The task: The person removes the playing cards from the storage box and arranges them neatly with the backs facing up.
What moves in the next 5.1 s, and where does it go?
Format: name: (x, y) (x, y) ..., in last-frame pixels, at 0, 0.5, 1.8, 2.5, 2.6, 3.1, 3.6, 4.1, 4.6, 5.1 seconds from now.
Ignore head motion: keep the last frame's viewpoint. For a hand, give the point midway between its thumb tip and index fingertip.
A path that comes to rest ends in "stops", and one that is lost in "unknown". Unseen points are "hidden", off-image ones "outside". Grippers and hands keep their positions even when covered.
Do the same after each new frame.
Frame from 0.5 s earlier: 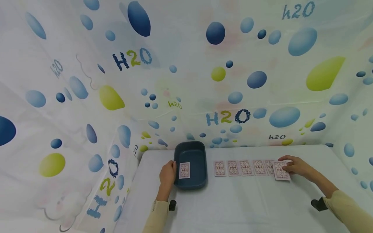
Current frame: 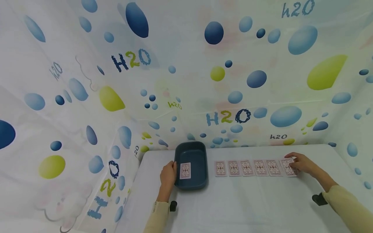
red-backed playing card: (185, 171) (185, 171) (185, 171) (185, 171) (185, 171) (185, 171) (184, 170) (184, 170) (186, 168) (197, 165)
right hand: (284, 161) (284, 161) (231, 156) (201, 159) (196, 160) (181, 165) (178, 168) (179, 168) (182, 164) (193, 161)

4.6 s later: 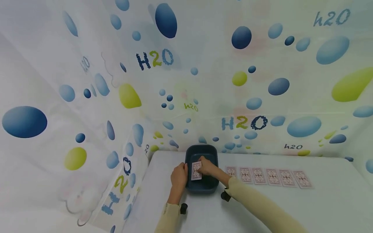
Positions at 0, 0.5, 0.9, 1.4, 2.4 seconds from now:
red-backed playing card: (196, 171) (209, 168) (227, 167) (248, 168) (294, 175)
right hand: (194, 166) (205, 164) (222, 161) (243, 162) (288, 169)

